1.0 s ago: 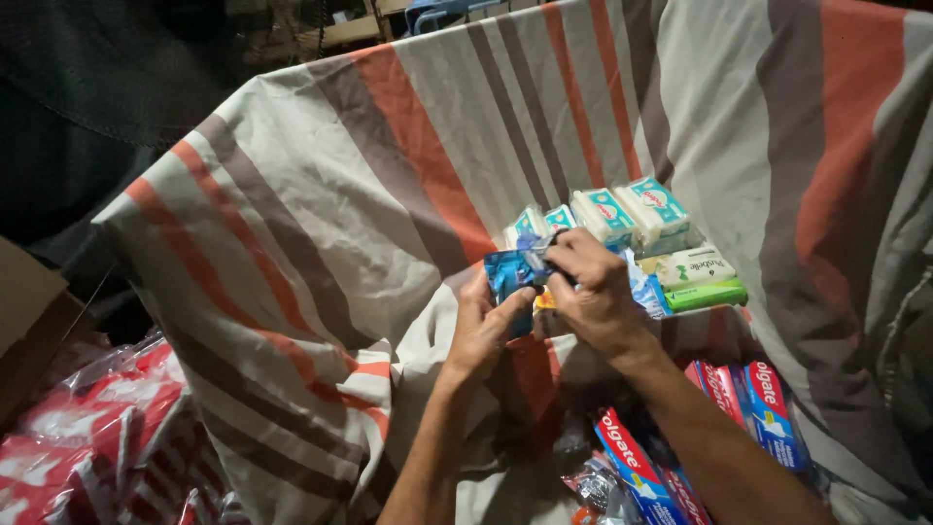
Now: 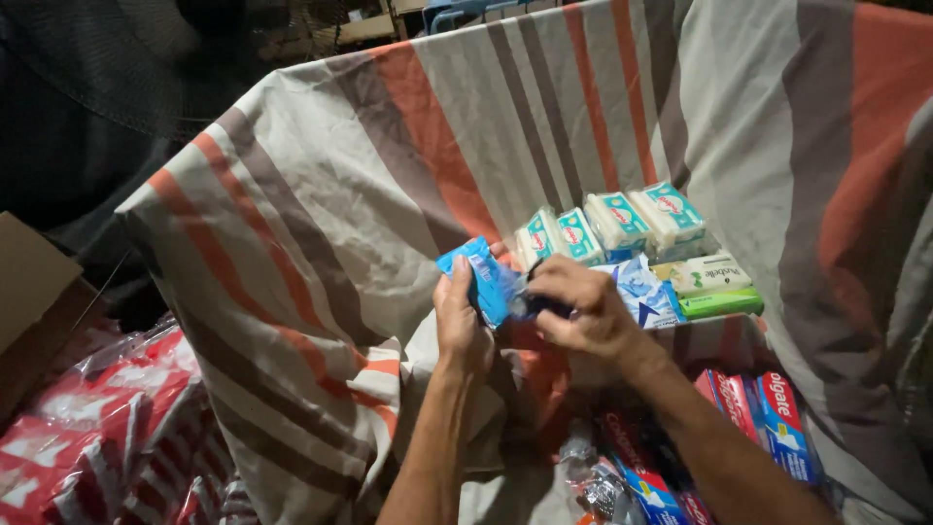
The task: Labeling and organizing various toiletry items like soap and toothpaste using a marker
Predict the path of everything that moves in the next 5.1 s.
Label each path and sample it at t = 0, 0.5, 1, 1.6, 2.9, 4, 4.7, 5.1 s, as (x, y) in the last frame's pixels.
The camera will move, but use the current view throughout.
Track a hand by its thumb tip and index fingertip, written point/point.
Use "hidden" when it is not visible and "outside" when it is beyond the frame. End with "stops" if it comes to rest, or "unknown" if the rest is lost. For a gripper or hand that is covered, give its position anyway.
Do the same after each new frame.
blue and white soap packet: (483, 280) (473, 282) (503, 282) (511, 291) (493, 291) (510, 303) (521, 315) (524, 284)
crumpled dark blue cloth: (535, 299) (511, 318) (554, 269) (554, 271) (517, 326) (544, 269) (560, 276) (588, 244)
left hand: (467, 257)/(482, 245) (443, 261)/(460, 247) (510, 267)/(508, 257) (527, 268)/(521, 250) (468, 251)/(489, 242) (507, 276)/(529, 265) (542, 319)/(555, 272) (528, 281)/(534, 248)
right hand: (534, 313)/(521, 300) (515, 335)/(500, 323) (553, 274)/(536, 258) (550, 282)/(543, 269) (507, 340)/(501, 328) (552, 288)/(541, 272) (545, 293)/(553, 286) (583, 254)/(585, 242)

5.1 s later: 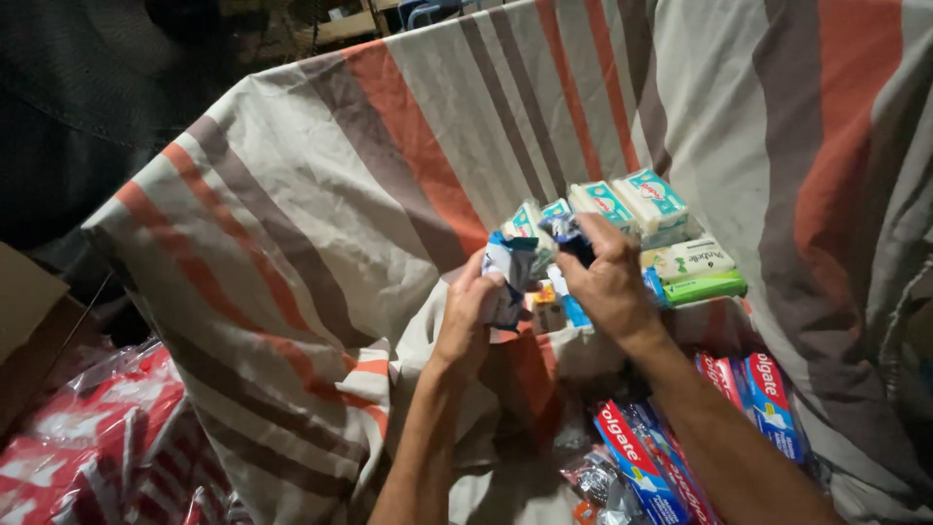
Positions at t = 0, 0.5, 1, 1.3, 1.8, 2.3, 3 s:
blue and white soap packet: (506, 280) (509, 287) (510, 288) (483, 276) (470, 279) (469, 279) (492, 280)
crumpled dark blue cloth: (567, 238) (547, 252) (550, 258) (484, 305) (484, 314) (491, 316) (523, 272)
left hand: (509, 277)/(515, 244) (506, 284)/(513, 250) (500, 279)/(509, 249) (471, 263)/(479, 238) (462, 263)/(469, 241) (459, 264)/(468, 239) (482, 259)/(503, 253)
right hand: (563, 247)/(565, 235) (552, 265)/(550, 253) (551, 272)/(545, 258) (492, 337)/(480, 317) (491, 341)/(481, 329) (492, 341)/(487, 322) (533, 286)/(512, 262)

